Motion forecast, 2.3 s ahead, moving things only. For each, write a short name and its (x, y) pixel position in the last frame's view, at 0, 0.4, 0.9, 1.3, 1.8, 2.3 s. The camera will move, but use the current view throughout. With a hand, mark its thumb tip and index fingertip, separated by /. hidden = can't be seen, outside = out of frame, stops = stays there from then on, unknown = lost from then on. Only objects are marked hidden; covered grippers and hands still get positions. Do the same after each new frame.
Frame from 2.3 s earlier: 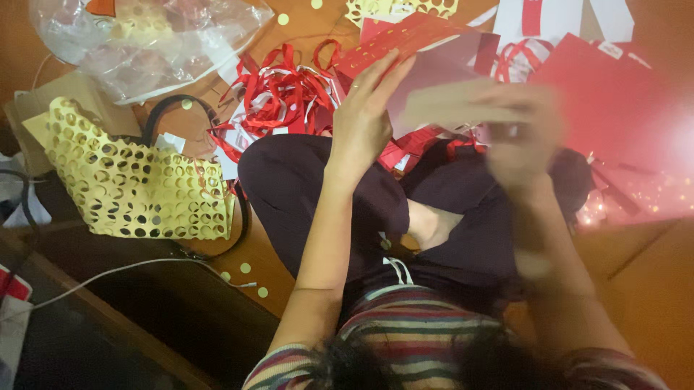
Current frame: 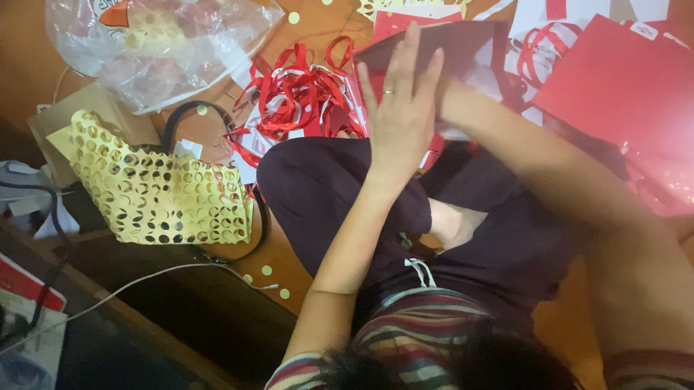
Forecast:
red Valentine's gift bag with gold hearts: (439, 74) (425, 44) (439, 76) (432, 91) (410, 76) (687, 97)
left hand: (422, 93)/(436, 53) (418, 70)/(391, 38) (414, 89)/(366, 44) (396, 90)/(376, 77) (436, 93)/(435, 49) (527, 78)/(556, 38)
right hand: (390, 89)/(377, 50) (463, 95)/(525, 12) (462, 81)/(477, 49) (464, 93)/(469, 90) (456, 83)/(461, 75) outside

